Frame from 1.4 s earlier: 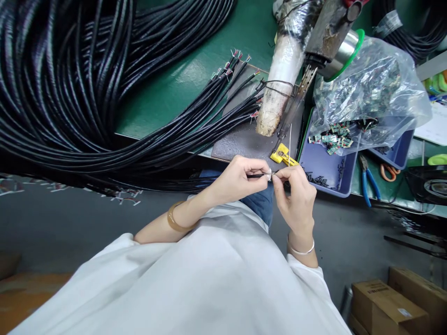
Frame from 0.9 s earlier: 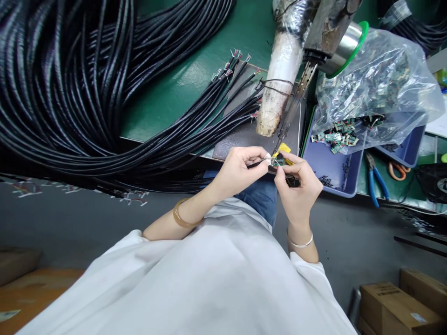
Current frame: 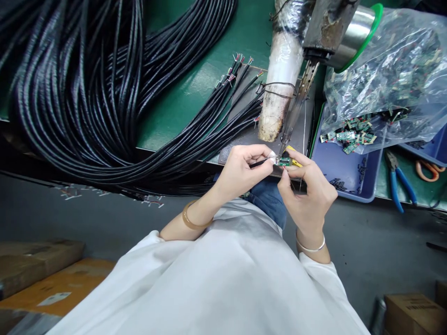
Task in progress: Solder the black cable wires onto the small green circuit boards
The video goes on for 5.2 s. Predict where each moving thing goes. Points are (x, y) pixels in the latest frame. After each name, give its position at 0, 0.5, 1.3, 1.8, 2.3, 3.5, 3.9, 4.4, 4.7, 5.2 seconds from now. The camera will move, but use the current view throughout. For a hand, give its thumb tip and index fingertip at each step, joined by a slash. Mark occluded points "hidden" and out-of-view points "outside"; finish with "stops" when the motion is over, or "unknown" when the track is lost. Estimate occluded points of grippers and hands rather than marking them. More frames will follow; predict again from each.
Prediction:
small green circuit board: (284, 161) (283, 163) (282, 162) (284, 166) (283, 164) (284, 162) (284, 167) (281, 176) (280, 188) (279, 191)
black cable with stripped wires: (257, 164) (256, 165) (256, 164) (257, 170) (259, 166) (258, 163) (259, 166) (255, 186) (253, 193) (253, 188)
left hand: (275, 161)/(274, 167) (276, 165)/(273, 171) (277, 163)/(274, 171) (277, 169)/(276, 175) (275, 163)/(274, 171) (276, 162)/(272, 170) (277, 167)/(272, 175) (269, 185)/(270, 178) (269, 188)/(260, 200) (279, 184)/(263, 200)
right hand: (286, 174)/(284, 179) (283, 171)/(284, 175) (283, 173)/(282, 180) (322, 182)/(336, 173) (285, 170)/(285, 173) (287, 172)/(286, 176) (286, 175)/(286, 179) (287, 178)/(290, 184) (332, 203)/(322, 199) (317, 165)/(319, 165)

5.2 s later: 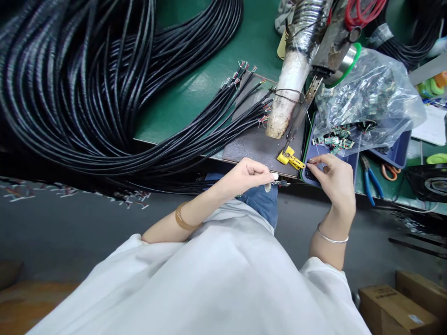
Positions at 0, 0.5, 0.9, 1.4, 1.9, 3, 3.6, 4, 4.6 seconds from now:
small green circuit board: (282, 183) (290, 169) (289, 163) (287, 169) (285, 165) (284, 157) stops
black cable with stripped wires: (258, 181) (261, 171) (262, 172) (261, 180) (260, 177) (259, 163) stops
left hand: (283, 177)/(267, 192) (279, 173)/(277, 179) (277, 172)/(281, 173) (274, 176)/(281, 177) (271, 173)/(278, 175) (278, 162)/(275, 163) (277, 157)/(274, 159) stops
right hand: (309, 165)/(310, 165) (319, 170)/(322, 171) (287, 175)/(285, 173) (304, 174)/(303, 178) (287, 173)/(285, 177) (287, 170)/(288, 173) (285, 161)/(285, 163) (285, 167)/(287, 171) (286, 167)/(288, 172)

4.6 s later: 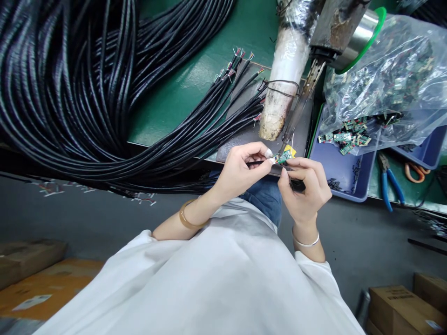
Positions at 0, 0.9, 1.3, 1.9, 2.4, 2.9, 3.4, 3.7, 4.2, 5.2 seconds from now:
small green circuit board: (284, 157) (278, 191) hidden hidden hidden hidden hidden hidden hidden hidden
small green circuit board: hidden hidden hidden hidden (308, 181) (284, 177) (300, 166) (291, 168) (299, 170) (291, 171)
black cable with stripped wires: (256, 164) (255, 189) hidden hidden hidden hidden hidden hidden hidden hidden
black cable with stripped wires: hidden hidden (240, 172) (255, 155) stops
left hand: (275, 161)/(270, 162) (266, 191)/(263, 196) (252, 170)/(253, 170) (249, 159)/(254, 158) (273, 182)/(265, 181) (281, 179)/(273, 179) (278, 174)/(272, 174) (278, 173)/(278, 175) (277, 178)/(276, 185) (276, 178)/(275, 175)
right hand: (284, 171)/(285, 178) (337, 199)/(357, 187) (346, 156)/(350, 156) (347, 147)/(348, 149) (314, 174)/(325, 181) (287, 182)/(289, 182) (301, 177)/(305, 179) (293, 178)/(296, 180) (308, 177)/(312, 182) (298, 178)/(304, 181)

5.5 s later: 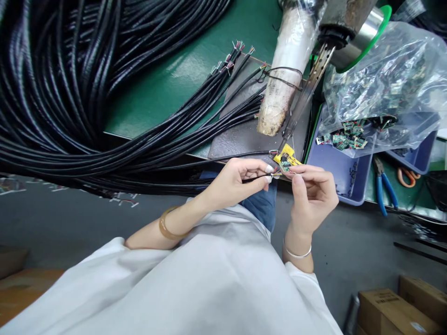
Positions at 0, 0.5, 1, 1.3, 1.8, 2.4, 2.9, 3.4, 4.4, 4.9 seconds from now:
small green circuit board: (286, 167) (285, 169) (277, 171) (281, 172) (289, 169) (284, 168) (292, 167) (283, 167) (281, 169) (283, 172)
left hand: (273, 182)/(273, 178) (270, 186)/(273, 181) (274, 190)/(272, 189) (274, 190)/(271, 188) (274, 182)/(274, 176) (273, 176)/(272, 173) (271, 177)/(266, 169) (274, 184)/(270, 180) stops
right hand: (294, 175)/(299, 177) (296, 176)/(301, 180) (288, 176)/(293, 179) (292, 176)/(297, 180) (299, 180)/(304, 184) (288, 181)/(293, 183) (295, 182)/(301, 184) (292, 178)/(296, 180) (289, 180)/(293, 183) (282, 188)/(287, 190)

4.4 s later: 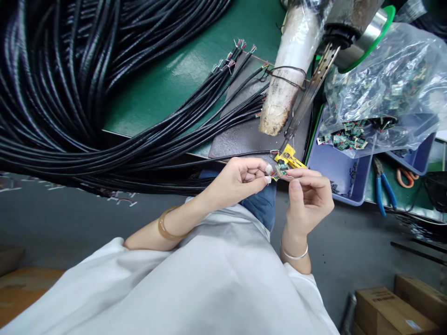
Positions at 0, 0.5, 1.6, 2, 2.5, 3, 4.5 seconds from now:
small green circuit board: (282, 169) (284, 172) (287, 151) (285, 150) (284, 152) (285, 150) (282, 158)
black cable with stripped wires: (253, 180) (252, 173) (258, 157) (255, 158) stops
left hand: (274, 181)/(273, 181) (276, 176)/(270, 179) (278, 155)/(273, 163) (275, 155)/(271, 165) (276, 156)/(271, 167) (275, 157)/(270, 166) (271, 161)/(271, 171)
right hand: (290, 180)/(295, 183) (283, 188)/(289, 190) (284, 164)/(286, 169) (279, 167)/(280, 172) (283, 165)/(284, 171) (280, 168)/(279, 172) (284, 171)/(285, 171)

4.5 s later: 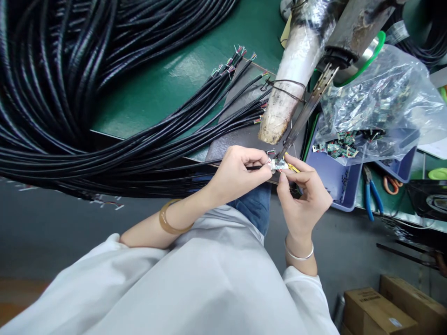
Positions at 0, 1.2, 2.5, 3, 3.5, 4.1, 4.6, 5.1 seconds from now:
small green circuit board: (279, 165) (284, 161) (281, 164) (282, 164) (283, 164) (279, 173) (277, 183) (275, 186)
black cable with stripped wires: (254, 167) (258, 163) (256, 166) (256, 164) (256, 164) (254, 175) (244, 184) (246, 185)
left hand: (269, 168)/(269, 177) (273, 166)/(271, 173) (269, 169)/(265, 176) (272, 168)/(269, 176) (272, 169)/(269, 175) (272, 179)/(269, 185) (268, 186)/(263, 184) (267, 193)/(261, 192)
right hand: (281, 177)/(282, 178) (284, 175)/(287, 174) (282, 176)/(284, 177) (283, 173)/(284, 175) (283, 173)/(284, 174) (284, 177)/(286, 179) (295, 189)/(292, 182) (278, 191)/(275, 181)

